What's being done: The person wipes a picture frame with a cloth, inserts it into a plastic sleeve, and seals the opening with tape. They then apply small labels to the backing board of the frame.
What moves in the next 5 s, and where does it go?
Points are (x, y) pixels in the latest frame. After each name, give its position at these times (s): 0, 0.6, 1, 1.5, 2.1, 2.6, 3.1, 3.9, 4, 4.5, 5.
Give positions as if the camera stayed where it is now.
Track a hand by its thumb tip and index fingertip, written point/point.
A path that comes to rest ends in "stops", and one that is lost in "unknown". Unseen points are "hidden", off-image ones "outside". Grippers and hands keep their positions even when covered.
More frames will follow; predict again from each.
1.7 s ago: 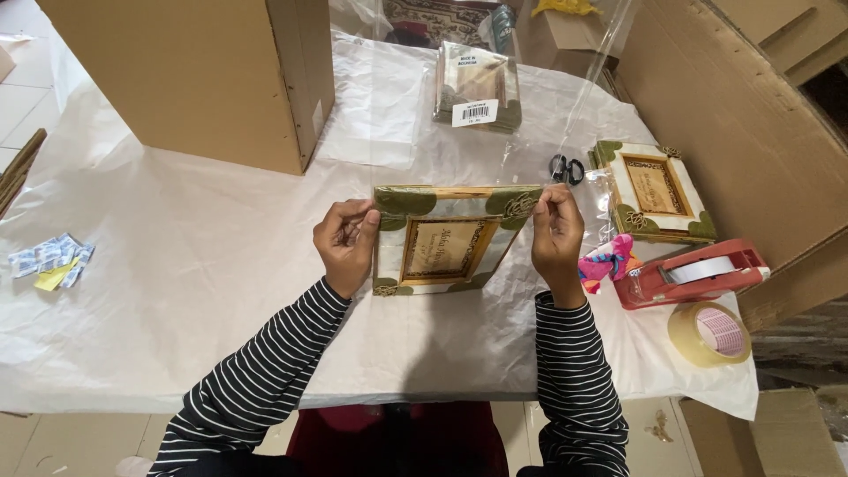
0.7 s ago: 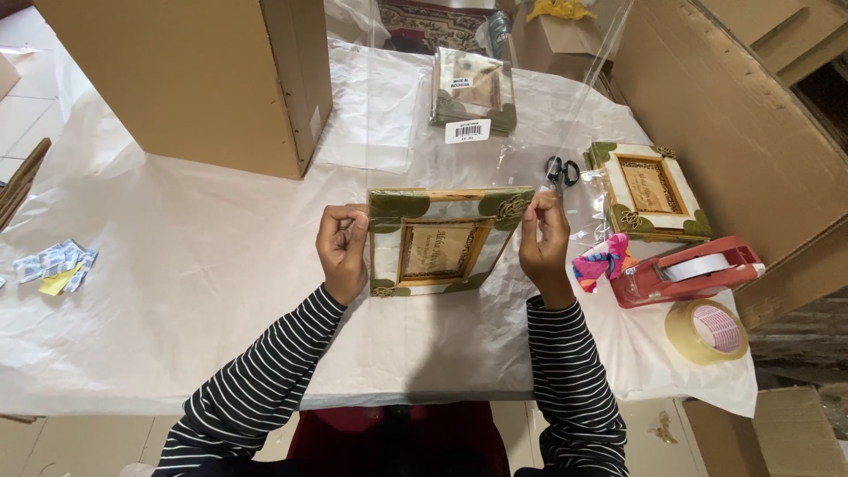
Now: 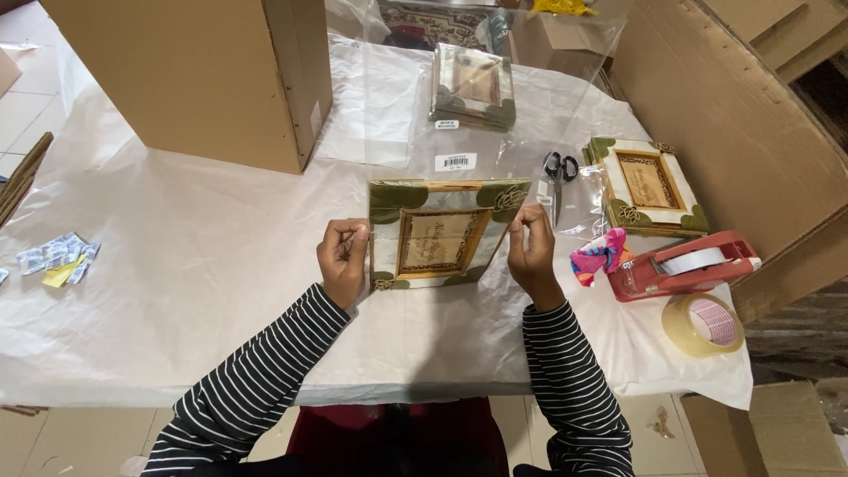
clear plastic sleeve with barcode: (464, 119) (458, 144) (456, 154) (452, 163) (451, 170) (451, 168) (448, 180) (441, 192) (441, 193) (441, 203) (441, 215)
left hand: (361, 227)/(362, 232) (365, 240)/(364, 240) (366, 246)/(365, 251) (366, 253)/(362, 244) (361, 243)/(363, 204) (372, 219)/(386, 201) (374, 220)/(390, 208) (373, 232)/(380, 240) (374, 232)/(376, 246) (376, 237)/(373, 250) (378, 250)/(374, 257)
right hand: (519, 218)/(514, 225) (513, 230)/(508, 238) (510, 237)/(506, 247) (506, 243)/(505, 250) (508, 243)/(506, 251) (514, 226)/(510, 229) (509, 229)/(505, 239) (505, 241)/(501, 249) (504, 240)/(500, 250) (504, 245)/(499, 254) (500, 253)/(496, 261)

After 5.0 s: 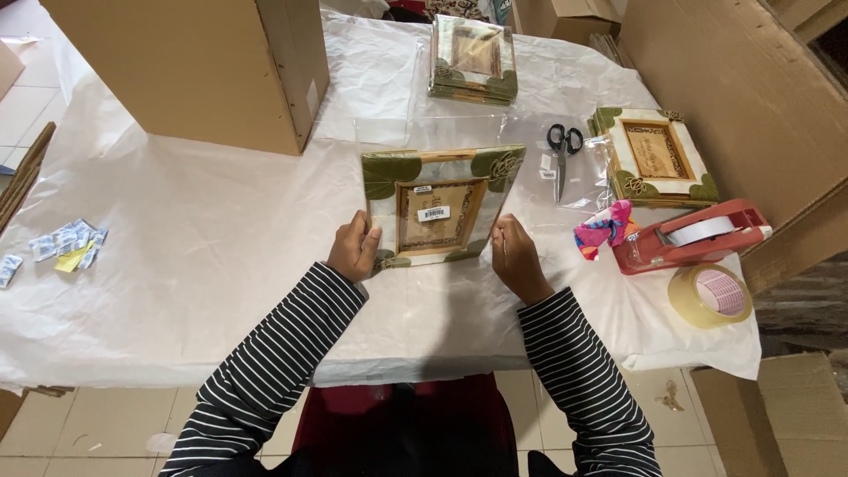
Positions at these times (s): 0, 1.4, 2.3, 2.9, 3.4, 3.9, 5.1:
green and white picture frame: (437, 211) (437, 210) (438, 212) (402, 194) (416, 205) (410, 204) (415, 232)
clear plastic sleeve with barcode: (437, 191) (437, 198) (438, 208) (402, 194) (416, 205) (410, 204) (415, 234)
left hand: (375, 228)/(371, 236) (357, 208)/(373, 215) (359, 219)/(372, 222) (338, 189)/(354, 192) (375, 193)/(385, 179) (387, 261)/(376, 225) (381, 296)/(385, 278)
right hand: (498, 228)/(495, 236) (508, 201)/(499, 209) (508, 207)/(498, 218) (449, 265)/(461, 200) (466, 238)/(462, 210) (461, 239)/(458, 218) (459, 303)/(459, 280)

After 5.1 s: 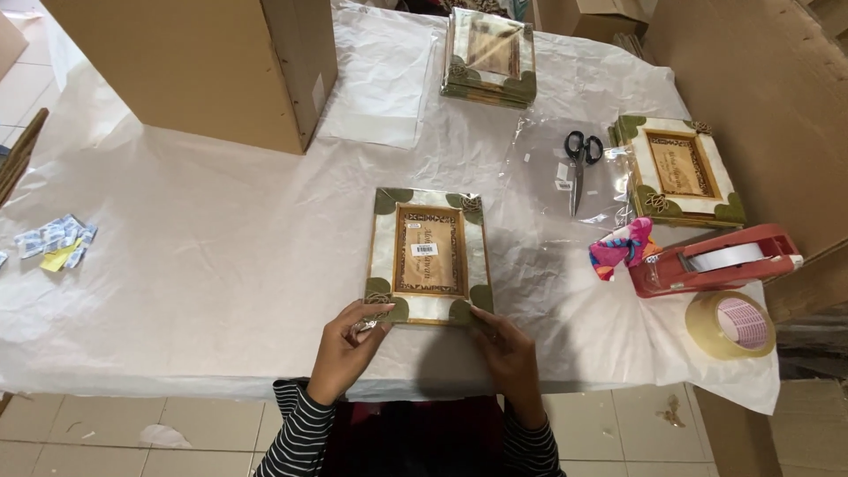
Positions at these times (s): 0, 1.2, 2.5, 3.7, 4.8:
green and white picture frame: (428, 256) (408, 252) (408, 261) (370, 325) (405, 317)
clear plastic sleeve with barcode: (428, 258) (408, 256) (409, 264) (370, 325) (406, 318)
left hand: (389, 325)/(395, 305) (383, 322)/(391, 314) (386, 329)/(388, 311) (401, 365)/(383, 293) (397, 309)/(380, 272)
right hand: (472, 334)/(473, 309) (483, 330)/(486, 321) (483, 330)/(484, 324) (474, 278)/(475, 281) (456, 335)/(461, 306)

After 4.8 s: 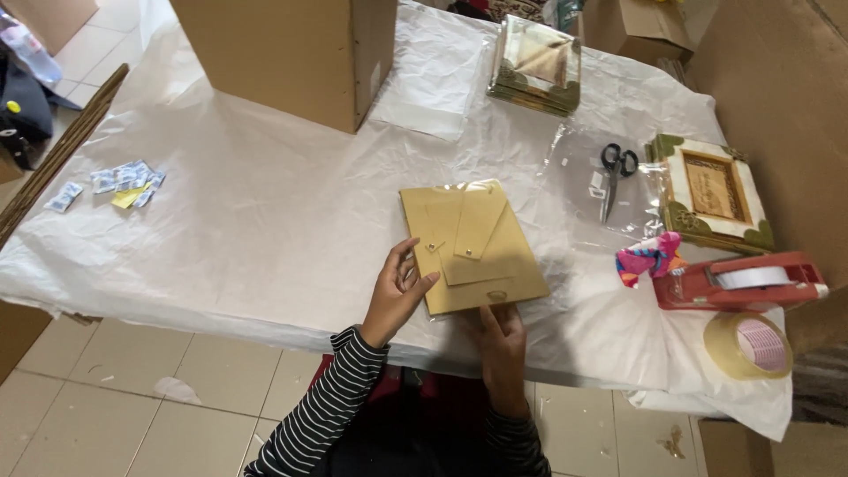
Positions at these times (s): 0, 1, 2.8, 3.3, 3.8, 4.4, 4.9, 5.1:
left hand: (433, 275)/(419, 241) (274, 242)/(270, 222) (107, 203)/(106, 196) (132, 217)/(135, 200) (130, 209)/(127, 194) (128, 208)/(122, 193) (134, 205)/(128, 197) (122, 202)/(120, 189)

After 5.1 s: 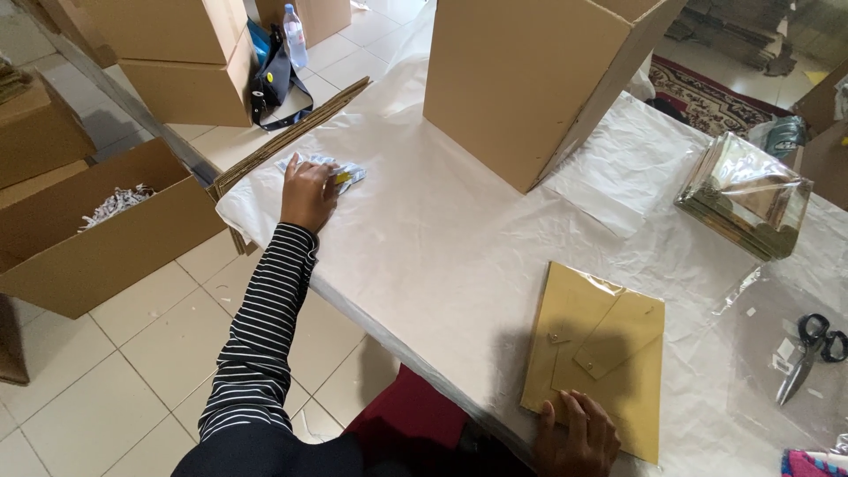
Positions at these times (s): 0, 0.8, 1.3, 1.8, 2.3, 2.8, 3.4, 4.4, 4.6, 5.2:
small blue and white sachet: hidden (502, 323) (558, 402) (557, 392) (561, 396) (568, 400) (650, 464) (569, 419) (566, 405) (561, 380)
small yellow square label: (341, 178) (464, 284) (572, 378) (604, 385) (708, 450) (701, 447) stops
left hand: (334, 177)/(336, 167) (499, 324)/(508, 319) (551, 402)/(561, 396) (545, 391)/(563, 391) (546, 399)/(567, 399) (550, 406)/(576, 401) (548, 419)/(563, 407) (564, 417)/(565, 412) (558, 418)/(561, 410) (556, 417)/(560, 411)
right hand: (551, 399)/(563, 394) (550, 406)/(582, 393) (569, 404)/(569, 401) (583, 410)/(599, 397) (666, 462)/(693, 464) (548, 423)/(550, 414) outside (557, 443)/(564, 438) (554, 430)/(562, 428) (543, 419)/(549, 401)

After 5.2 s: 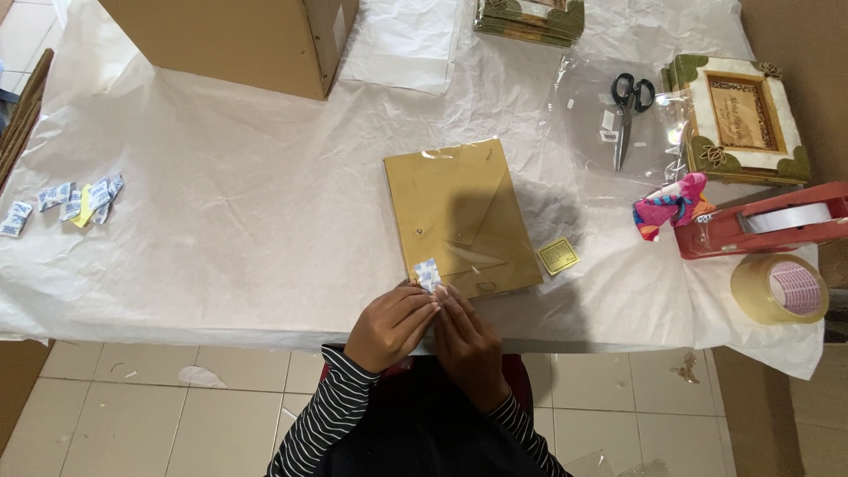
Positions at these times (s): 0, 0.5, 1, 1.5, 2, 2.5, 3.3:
small yellow square label: (558, 256) (558, 256) (556, 261) (546, 312) (476, 328) (456, 307) (440, 286)
right hand: (432, 318)/(429, 298) (504, 304)/(501, 303) (547, 285)/(561, 255) (517, 342)/(546, 311) (487, 343)/(479, 333) (460, 324)/(460, 318) (453, 316)/(446, 292)

